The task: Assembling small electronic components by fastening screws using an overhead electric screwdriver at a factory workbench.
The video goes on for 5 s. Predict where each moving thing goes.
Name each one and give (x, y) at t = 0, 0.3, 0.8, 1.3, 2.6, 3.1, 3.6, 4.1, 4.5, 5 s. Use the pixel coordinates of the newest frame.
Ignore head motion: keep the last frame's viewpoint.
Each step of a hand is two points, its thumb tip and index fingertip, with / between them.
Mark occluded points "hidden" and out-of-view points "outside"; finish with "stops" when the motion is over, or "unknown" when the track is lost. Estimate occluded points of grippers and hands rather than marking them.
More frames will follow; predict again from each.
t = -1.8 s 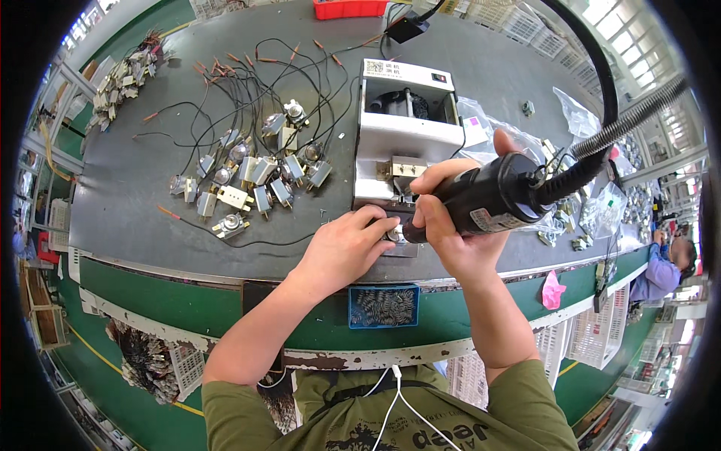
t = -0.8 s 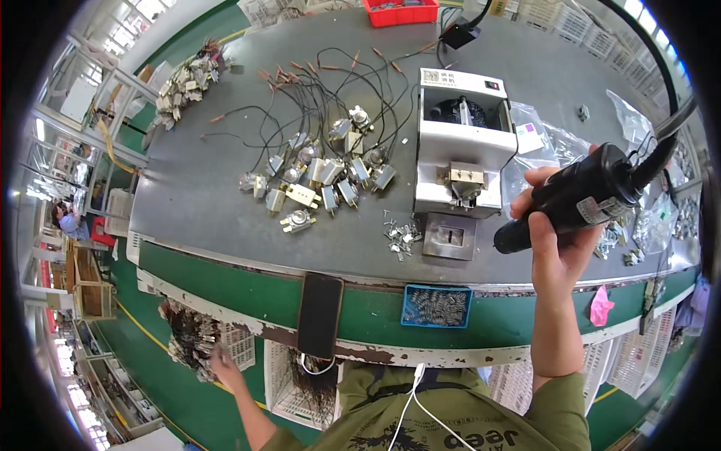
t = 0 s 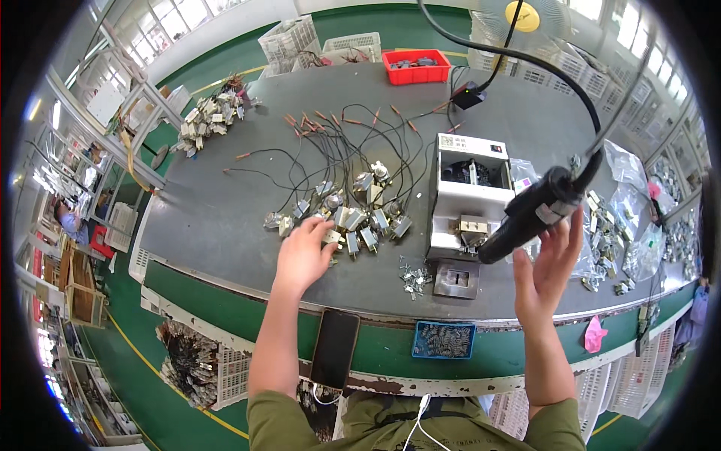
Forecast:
black electric screwdriver: (532, 214) (530, 193) stops
metal thermostat with black wire: (332, 237) (338, 241) (472, 301) (504, 306) (537, 312) (565, 329) (564, 333) (554, 327) (535, 319) (497, 298)
left hand: (332, 246)/(328, 225) (339, 254)/(334, 228) (378, 323)/(365, 281) (354, 338)/(346, 296) (350, 339)/(348, 298) (350, 337)/(349, 296) (351, 337)/(351, 296) (349, 337)/(351, 296) (358, 320)/(356, 299) (384, 302)/(397, 294)
right hand: (523, 248)/(575, 205) (489, 300)/(521, 262) (452, 308)/(441, 285) (480, 312)/(476, 299) (512, 327)/(513, 315) (543, 339)/(543, 332) (544, 345)/(541, 334) (531, 340)/(530, 328) (515, 332)/(511, 316) (477, 320)/(468, 288)

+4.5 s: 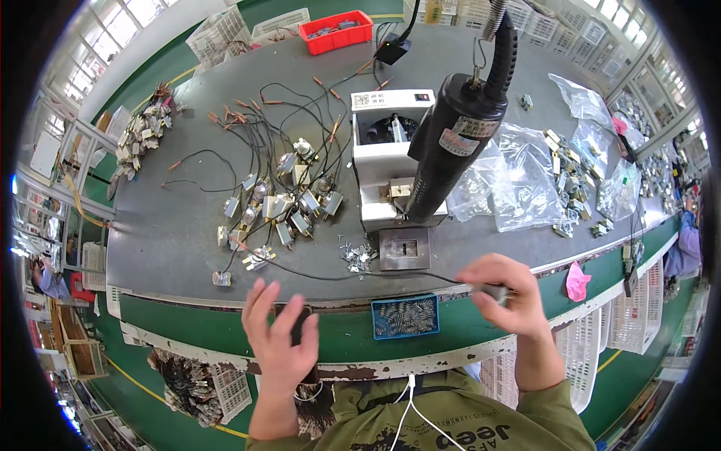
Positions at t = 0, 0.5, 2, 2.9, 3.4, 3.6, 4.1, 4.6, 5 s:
black electric screwdriver: (453, 143) (453, 143) (450, 135) (515, 194) (520, 200) (521, 199) (519, 199) (516, 207) (521, 200)
metal thermostat with black wire: (491, 293) (437, 277) (409, 246) stops
left hand: (301, 315)/(289, 296) (326, 290)/(337, 280) (394, 263)/(406, 244) (315, 319)/(279, 286) (313, 329)/(287, 289) (313, 330)/(288, 289) (314, 331)/(285, 293) (350, 286)/(351, 256) (312, 320)/(282, 283)
right hand: (477, 303)/(468, 285) (434, 292)/(416, 260) (399, 182)/(440, 107) (561, 217)/(518, 109) (566, 225)/(527, 113) (564, 229)/(526, 112) (561, 227)/(525, 116) (563, 239)/(525, 117) (566, 230)/(526, 114)

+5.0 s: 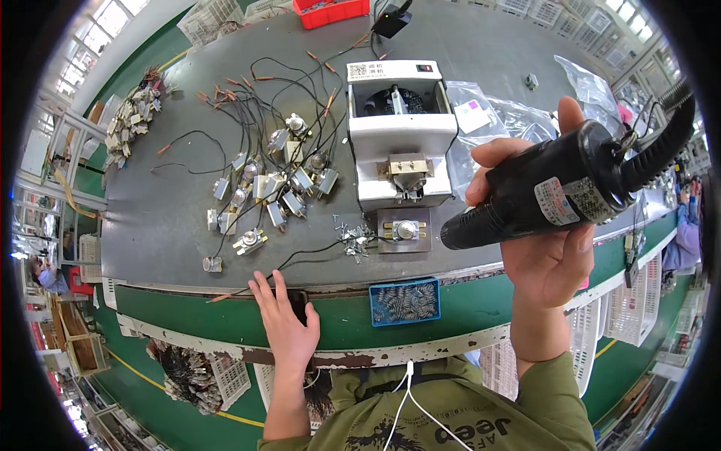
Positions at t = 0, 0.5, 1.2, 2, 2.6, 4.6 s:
black electric screwdriver: (541, 187) (544, 190) (546, 191) (535, 198) (547, 203) (532, 187)
left hand: (306, 307)/(274, 270) (307, 316)/(283, 271) (308, 316)/(283, 272) (318, 291)/(302, 253) (304, 318)/(268, 277) (392, 255)/(399, 231)
right hand: (593, 226)/(543, 91) (594, 228)/(544, 97) (596, 229)/(545, 98) (595, 243)/(543, 96) (598, 257)/(556, 105) (565, 265)/(544, 88)

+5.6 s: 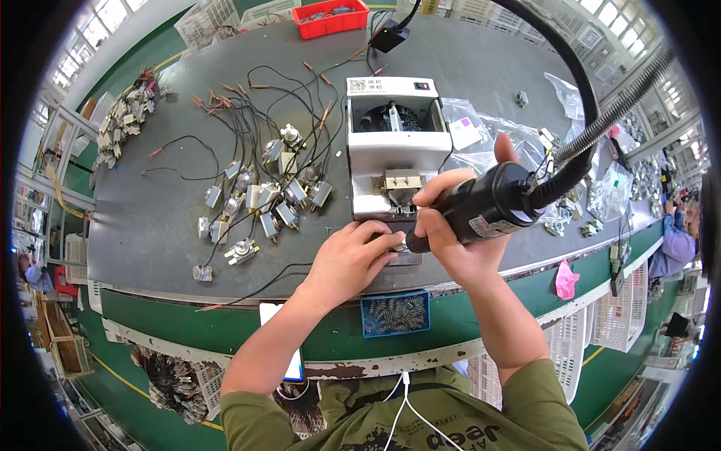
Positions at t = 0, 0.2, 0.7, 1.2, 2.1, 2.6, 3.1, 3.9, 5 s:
black electric screwdriver: (479, 207) (475, 197) (480, 205) (479, 200) (474, 209) (541, 222) (546, 219) (458, 209) (442, 209)
left hand: (392, 257)/(401, 238) (391, 257)/(401, 239) (391, 257)/(401, 239) (391, 258)/(397, 241) (387, 260)/(398, 240) (401, 252)/(399, 240) (363, 219)/(368, 186) (390, 255)/(388, 236) (390, 256)/(387, 238)
right hand: (424, 210)/(514, 128) (422, 207)/(492, 113) (421, 219)/(474, 125) (414, 207)/(502, 124) (410, 231)/(479, 121) (496, 230)/(589, 129) (509, 216)/(585, 134) (403, 212)/(500, 126) (377, 223)/(455, 125)

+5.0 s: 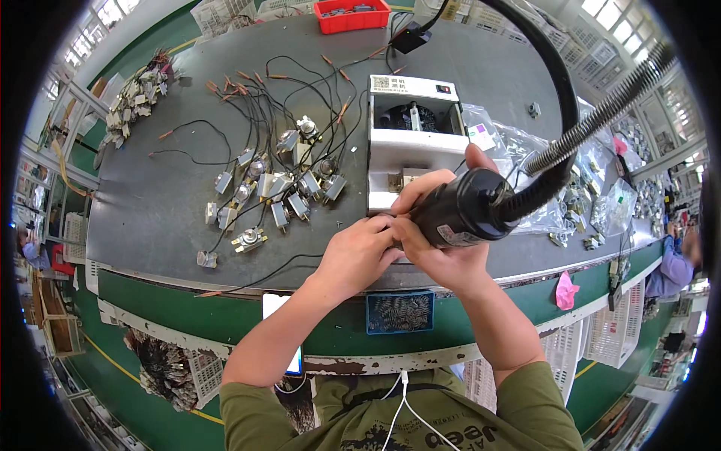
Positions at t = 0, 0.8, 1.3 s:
black electric screwdriver: (460, 210) (522, 145) (522, 145)
left hand: (398, 255)/(396, 236) (379, 278)/(388, 256) (379, 291)/(386, 268)
right hand: (394, 219)/(478, 130) (450, 242)/(498, 218) (431, 263)/(432, 252)

